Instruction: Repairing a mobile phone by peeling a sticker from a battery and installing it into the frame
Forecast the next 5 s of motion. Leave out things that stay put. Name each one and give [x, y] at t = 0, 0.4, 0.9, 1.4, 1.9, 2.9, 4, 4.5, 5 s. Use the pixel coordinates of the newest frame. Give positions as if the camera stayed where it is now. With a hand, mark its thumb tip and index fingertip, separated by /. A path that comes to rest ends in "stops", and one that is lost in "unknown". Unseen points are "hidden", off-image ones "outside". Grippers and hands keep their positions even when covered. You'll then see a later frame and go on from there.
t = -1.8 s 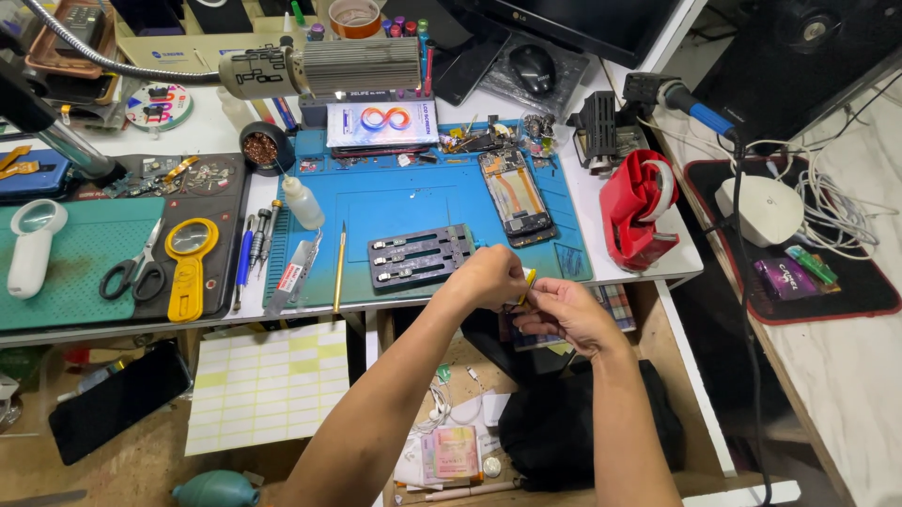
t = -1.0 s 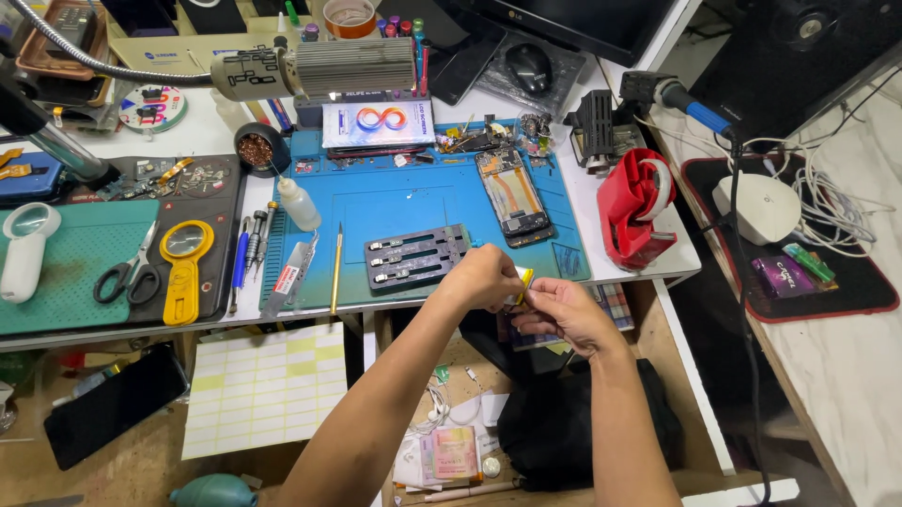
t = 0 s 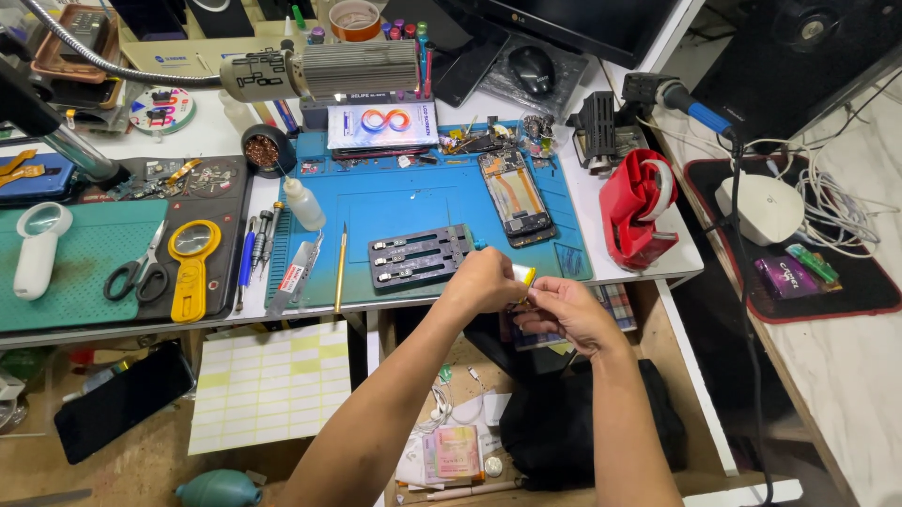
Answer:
silver phone battery with yellow edges: [520, 282] [519, 281] [519, 281] [519, 281] [520, 283] [490, 315] [521, 277] [529, 283] [533, 284]
left hand: [525, 292]/[513, 292] [529, 288]/[517, 293] [524, 293]/[516, 297] [522, 297]/[513, 299] [523, 299]/[514, 302] [527, 289]/[517, 287] [512, 246]/[513, 246] [515, 262]/[517, 260] [524, 262]/[525, 263]
right hand: [527, 292]/[526, 299] [527, 291]/[529, 300] [526, 292]/[527, 300] [527, 285]/[525, 300] [523, 279]/[521, 293] [509, 307]/[511, 314] [597, 263]/[555, 278] [535, 284]/[540, 263] [548, 270]/[540, 264]

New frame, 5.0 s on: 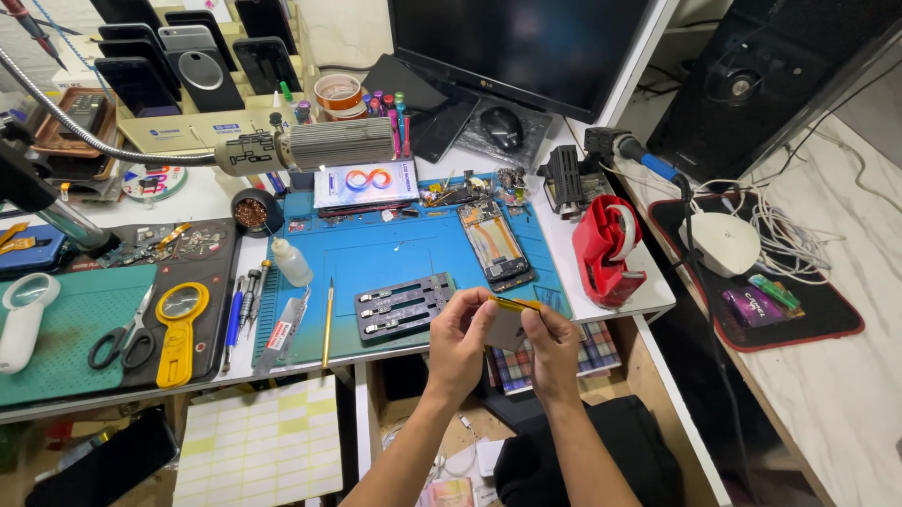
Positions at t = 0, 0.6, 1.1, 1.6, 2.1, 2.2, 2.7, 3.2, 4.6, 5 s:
silver phone battery with yellow edges: [509, 323] [496, 328] [497, 327] [474, 315] [487, 329] stops
left hand: [497, 302]/[499, 303] [497, 298]/[497, 299] [504, 299]/[501, 296] [601, 282]/[590, 249] [657, 282]/[648, 263] [628, 269]/[608, 258] [625, 265]/[621, 265] [626, 270]/[623, 270] [616, 286]/[613, 294] [613, 284]/[610, 291]
right hand: [522, 309]/[515, 304] [510, 309]/[501, 312] [506, 302]/[502, 309] [492, 311]/[492, 314] [493, 306]/[491, 319] [487, 306]/[484, 320] [492, 307]/[490, 320] [493, 307]/[491, 318] [495, 306]/[494, 315] [498, 305]/[497, 314]

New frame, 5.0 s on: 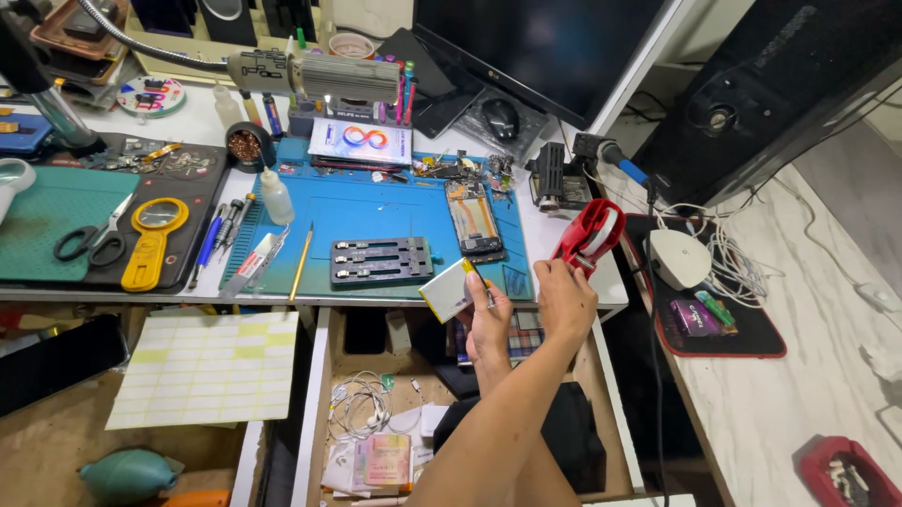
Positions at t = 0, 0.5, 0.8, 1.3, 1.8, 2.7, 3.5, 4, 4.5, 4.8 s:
silver phone battery with yellow edges: [450, 290] [449, 290] [453, 290] [452, 289] [468, 300] [448, 289] stops
left hand: [577, 269]/[573, 276] [573, 266]/[566, 269] [573, 272]/[564, 268] [558, 283]/[547, 279] [506, 270]/[502, 265] [447, 277]/[441, 278] [446, 272]/[437, 277] [451, 269]/[433, 279] [454, 272]/[446, 265] [462, 269]/[453, 269]
right hand: [470, 272]/[467, 281] [469, 272]/[468, 280] [475, 274]/[474, 283] [469, 267]/[479, 277] [489, 268]/[477, 278] [462, 272]/[454, 277] [455, 272]/[448, 278] [462, 270]/[454, 275] stops

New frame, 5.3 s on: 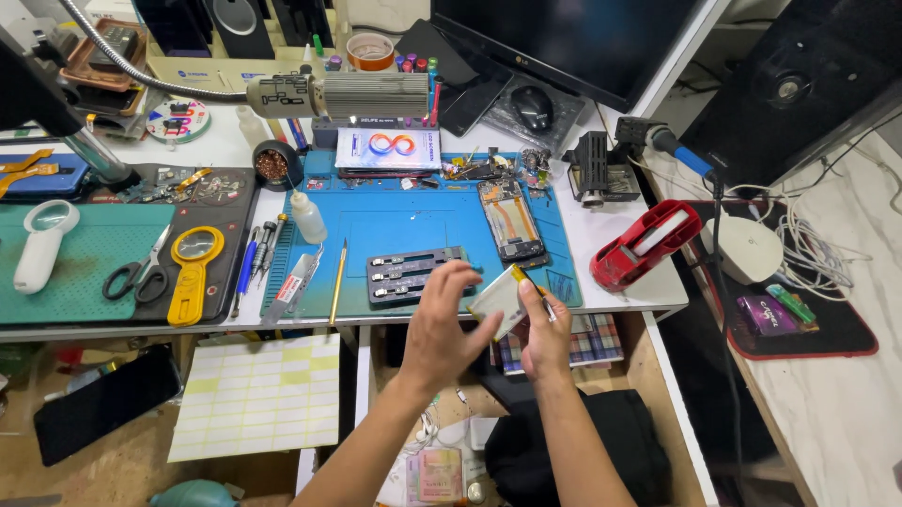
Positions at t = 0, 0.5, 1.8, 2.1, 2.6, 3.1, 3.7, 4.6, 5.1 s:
silver phone battery with yellow edges: [500, 300] [465, 282] [470, 321] [465, 326] [478, 315] [480, 316] [486, 310] [495, 303] [499, 304]
left hand: [499, 313]/[483, 282] [463, 305]/[465, 286] [455, 286]/[452, 294] [456, 293]/[451, 301] [450, 300]/[458, 284] [454, 295]/[457, 290] [451, 299]/[458, 268] [491, 286]/[475, 280] [469, 281]/[469, 280]
right hand: [522, 278]/[516, 289] [480, 310]/[486, 273] [486, 311]/[474, 317] [481, 311]/[473, 322] [489, 302]/[474, 299] [492, 303]/[475, 297] [502, 300]/[484, 303] [507, 300]/[496, 312] [512, 289]/[495, 308]

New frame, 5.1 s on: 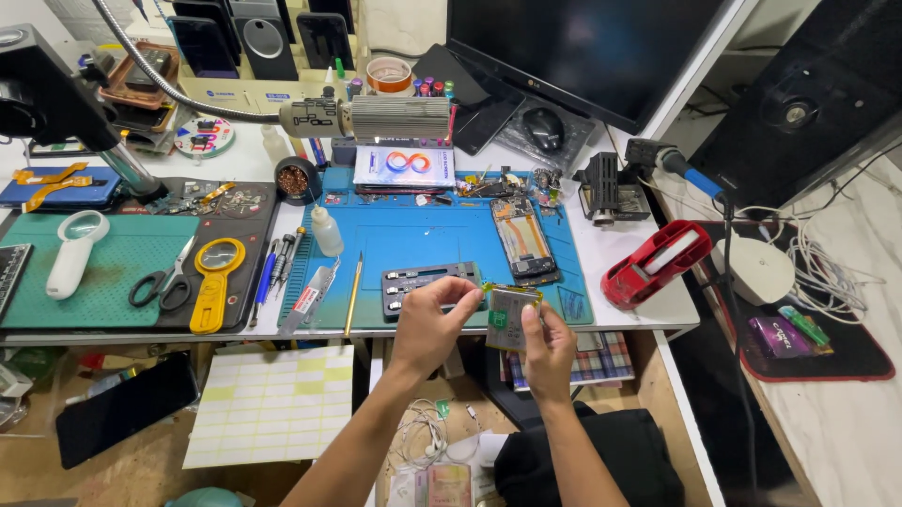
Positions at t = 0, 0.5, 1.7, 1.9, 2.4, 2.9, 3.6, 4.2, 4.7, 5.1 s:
silver phone battery with yellow edges: [512, 318] [509, 319] [515, 314] [510, 315] [506, 314] [507, 322] [508, 326] [489, 339] [489, 337] [530, 314]
left hand: [482, 296]/[482, 295] [470, 286]/[467, 293] [493, 322]/[500, 300] [482, 319]/[483, 311] [499, 311]/[473, 283] [486, 297]/[487, 301] [467, 309]/[477, 299] [474, 317]/[476, 317] [480, 320]/[476, 315] [495, 327]/[490, 298]
right hand: [524, 304]/[507, 323] [521, 301]/[504, 319] [528, 298]/[516, 325] [524, 302]/[509, 325] [523, 313]/[509, 314] [522, 309]/[504, 312] [525, 315]/[507, 316] [497, 327]/[488, 338] [498, 323]/[489, 337] [546, 309]/[529, 314]

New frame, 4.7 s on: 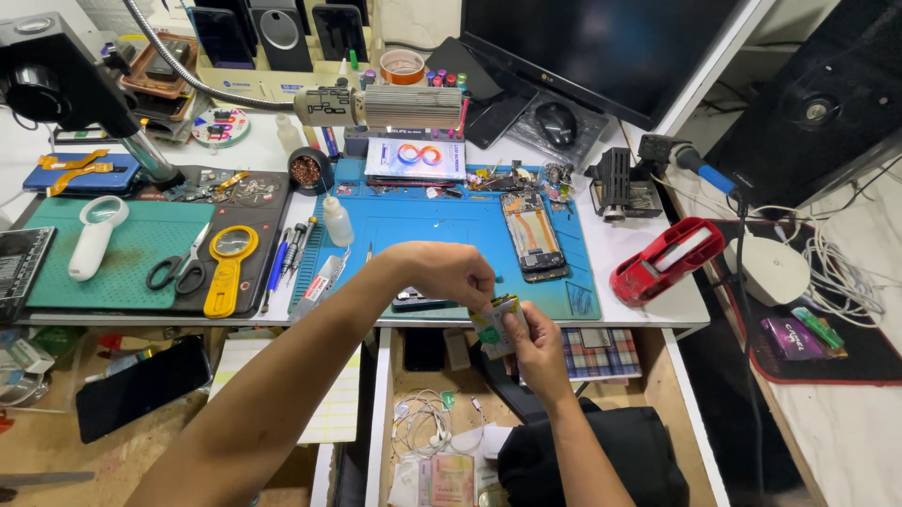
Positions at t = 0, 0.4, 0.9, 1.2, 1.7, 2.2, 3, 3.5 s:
silver phone battery with yellow edges: [498, 327] [540, 305] [542, 285] [527, 279] [509, 303] [528, 305] [533, 312] [522, 319]
left hand: [489, 310]/[486, 305] [504, 317]/[500, 288] [560, 344]/[534, 287] [518, 304]/[525, 275] [498, 308]/[501, 289] [500, 329]/[510, 313] [509, 334]/[515, 337] [507, 332]/[511, 345]
right hand: [507, 314]/[498, 327] [556, 301]/[539, 305] [542, 308]/[554, 277] [537, 321]/[535, 282] [523, 310]/[518, 298] [529, 320]/[532, 312] [536, 325]/[536, 320] [527, 331]/[530, 327]

